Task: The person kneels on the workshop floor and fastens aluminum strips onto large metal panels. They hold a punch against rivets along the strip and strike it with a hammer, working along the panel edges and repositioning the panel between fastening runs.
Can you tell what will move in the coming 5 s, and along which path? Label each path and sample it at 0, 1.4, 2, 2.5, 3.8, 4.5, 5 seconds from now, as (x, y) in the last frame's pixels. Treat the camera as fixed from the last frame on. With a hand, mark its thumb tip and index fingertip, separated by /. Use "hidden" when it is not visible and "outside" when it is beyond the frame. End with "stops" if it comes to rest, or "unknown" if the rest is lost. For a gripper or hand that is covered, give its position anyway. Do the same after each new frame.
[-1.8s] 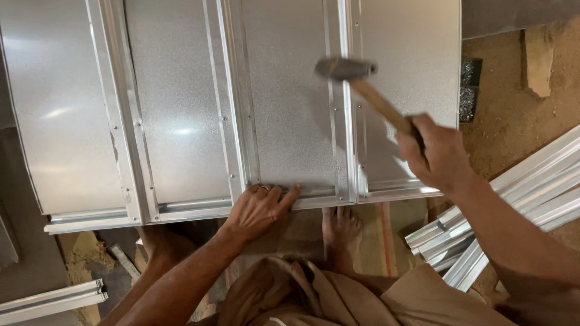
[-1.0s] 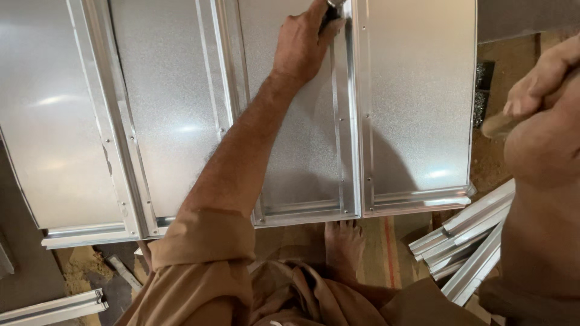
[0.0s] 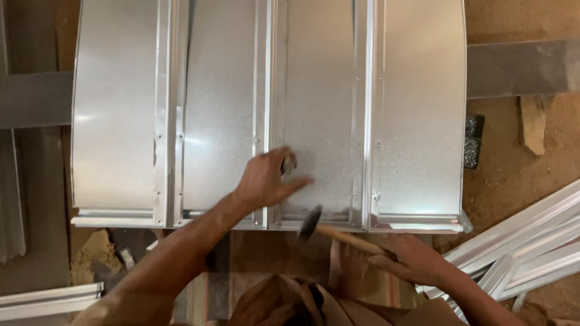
wooden-handled hammer: (344, 238) (258, 313) (338, 259) (347, 280) (277, 98) (242, 113) (269, 109)
dark steel punch: (286, 165) (232, 123) hidden hidden (303, 81) (272, 66) (275, 64)
large ribbed metal panel: (270, 110) (356, 100) (284, 142) (277, 141) stops
left hand: (304, 180)/(289, 160) (219, 150)/(201, 91) (283, 238)/(301, 215) (286, 235)/(301, 212) (309, 82)/(304, 72) (271, 61)/(277, 61) (275, 63)/(278, 63)
right hand: (373, 256)/(379, 255) (319, 55)/(325, 49) (352, 250)/(350, 230) (372, 290)/(368, 273) (378, 113)/(383, 113) (352, 132)/(364, 138) (355, 135)/(368, 141)

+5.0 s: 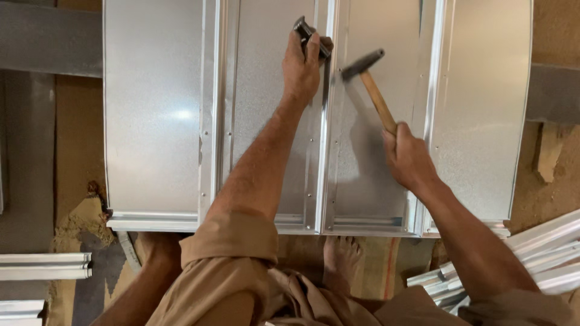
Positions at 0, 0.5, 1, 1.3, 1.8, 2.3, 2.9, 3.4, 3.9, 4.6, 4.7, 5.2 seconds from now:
wooden-handled hammer: (373, 92) (350, 276) (346, 293) (346, 293) (346, 293) (337, 278) (335, 121) (385, 98) (395, 94) (317, 259) (314, 261) (313, 249)
dark steel punch: (313, 37) (306, 125) (298, 238) (352, 177) (344, 232) (306, 220) (285, 213) (304, 57) (277, 44) (228, 190) (231, 198) (245, 230)
large ribbed metal panel: (315, 113) (322, 116) (310, 139) (406, 166) (270, 146) (310, 136) (315, 130) (315, 130) (315, 130) (315, 130) (315, 130) (333, 130)
left hand: (315, 36)/(316, 37) (303, 233)/(299, 209) (269, 227)/(280, 224) (282, 157)/(306, 145) (293, 198)/(292, 209) (278, 226)/(279, 224) (298, 221)/(292, 211) (313, 66)/(311, 57) (285, 47)/(288, 45) (246, 208)/(232, 170) (202, 243)/(206, 193) (232, 222)/(241, 204)
right hand: (386, 130)/(397, 138) (353, 267)/(359, 267) (384, 187)/(374, 191) (365, 82)/(355, 87) (341, 111)/(346, 107) (366, 275)/(373, 264) (357, 128)/(369, 129) (400, 109)/(403, 116) (414, 123)/(410, 128) (344, 260)/(358, 260) (333, 268)/(349, 269) (344, 216)/(340, 207)

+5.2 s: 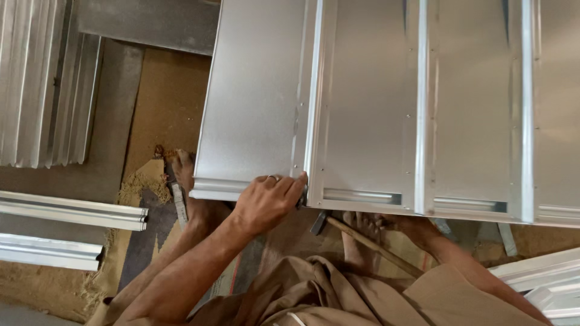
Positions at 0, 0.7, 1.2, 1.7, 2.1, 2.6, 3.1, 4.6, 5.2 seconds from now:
wooden-handled hammer: (362, 240) (362, 240) (360, 234) (378, 133) (358, 59) (437, 15) (416, 16) (284, 223) (355, 237)
dark steel punch: (302, 197) (368, 64) (306, 208) (295, 200) (307, 29) (331, 50) (307, 33) (357, 67) hidden
large ribbed metal panel: (403, 107) (452, 53) (396, 119) (401, 104) (401, 104) (401, 104) (401, 104) (422, 36) (382, 101)
left hand: (290, 189)/(302, 171) (306, 51)/(316, 56) (294, 204)/(298, 196) (307, 205)/(300, 192) (311, 26)/(311, 19) (341, 54)/(337, 46) (307, 32)/(313, 31) (316, 44)/(324, 36) (299, 205)/(294, 206)
right hand: (389, 211)/(384, 202) (325, 74)/(330, 68) (379, 256)/(382, 244) (405, 169)/(415, 168) (389, 99)/(398, 103) (437, 81)/(440, 91) (409, 78)/(410, 79) (312, 46)/(317, 57) (364, 212)/(370, 207)

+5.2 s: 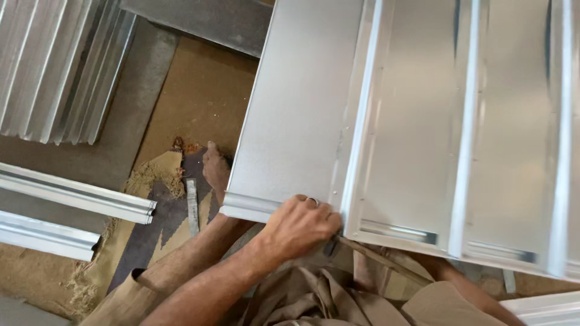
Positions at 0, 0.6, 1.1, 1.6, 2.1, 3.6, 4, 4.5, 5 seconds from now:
wooden-handled hammer: (373, 256) (378, 199) (376, 85) (506, 60) (525, 95) (376, 248) stops
dark steel punch: hidden hidden (309, 140) (342, 63) (305, 46) (312, 163) (284, 147) (289, 146) (313, 56)
large ribbed metal panel: (435, 127) (429, 125) (429, 125) (429, 125) (429, 125) (383, 37) (457, 66) (448, 51) (533, 87)
left hand: (329, 217)/(323, 218) (305, 211)/(305, 210) (321, 126)/(317, 145) (347, 69)/(342, 64) (308, 45)/(310, 44) (332, 161)/(323, 161) (297, 157)/(285, 152) (303, 148)/(302, 151) (324, 54)/(313, 31)
right hand: (377, 230)/(381, 226) (401, 226)/(406, 225) (386, 124)/(395, 130) (453, 117)/(451, 122) (452, 112)/(437, 124) (475, 110)/(469, 112) (552, 202)/(543, 200) (464, 191)/(451, 189) (500, 232)/(472, 229)

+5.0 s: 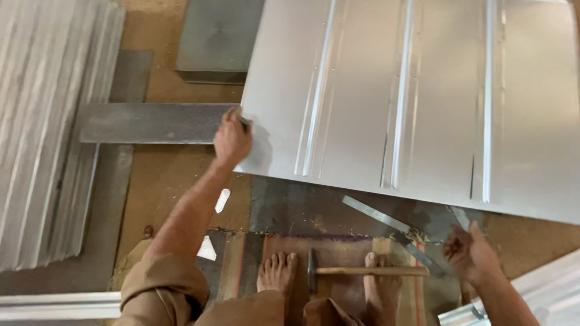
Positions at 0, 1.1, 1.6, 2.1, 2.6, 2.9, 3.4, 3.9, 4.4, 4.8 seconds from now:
wooden-handled hammer: (365, 271) (365, 271) (365, 271) (365, 271) (355, 273) (360, 224) (400, 140) (484, 136) (465, 133) (366, 247)
dark steel punch: (245, 125) hidden (310, 200) (304, 133) (310, 215) (313, 192) (317, 152) (356, 120) (325, 104) (312, 162)
large ribbed metal panel: (412, 95) (277, 122) (286, 153) (306, 134) (282, 156) (277, 152) stops
left hand: (251, 121)/(238, 106) (294, 193)/(307, 169) (300, 191)/(319, 183) (276, 134)/(280, 129) (301, 203)/(314, 195) (305, 200)/(318, 192) (330, 146)/(326, 157) (360, 126)/(357, 121) (323, 96)/(325, 97) (323, 179)/(313, 166)
right hand: (476, 220)/(450, 226) (386, 229)/(383, 229) (373, 225)/(372, 226) (375, 139)/(375, 138) (370, 284)/(371, 272) (385, 250)/(389, 243) (406, 165)/(414, 154) (481, 157)/(478, 145) (473, 150)/(464, 151) (393, 280)/(404, 285)

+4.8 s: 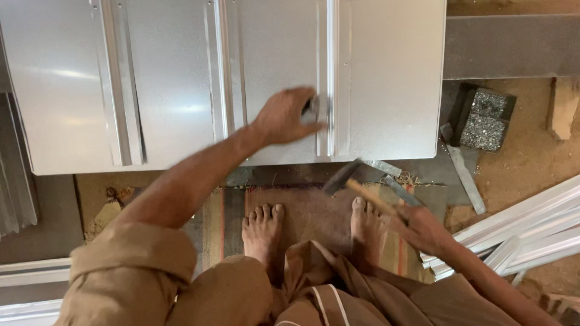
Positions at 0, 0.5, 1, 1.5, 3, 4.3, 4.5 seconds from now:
wooden-handled hammer: (370, 197) (369, 211) (369, 211) (369, 211) (444, 129) (367, 214) (367, 214)
dark steel punch: (311, 108) (271, 164) (216, 99) (231, 120) (324, 54) (234, 89) (282, 84)
large ribbed metal panel: (231, 81) (228, 76) (258, 37) (278, 62) (238, 102) (290, 69) (304, 71)
left hand: (324, 127)/(312, 112) (261, 148)/(283, 141) (183, 45)/(220, 44) (210, 79)/(224, 80) (328, 65)/(326, 51) (258, 96)/(246, 58) (303, 101)/(288, 56)
right hand: (389, 219)/(397, 221) (368, 194)/(364, 192) (349, 49)/(356, 49) (352, 39)/(370, 20) (477, 103)/(456, 116) (460, 156)/(465, 153) (470, 136)/(478, 128)

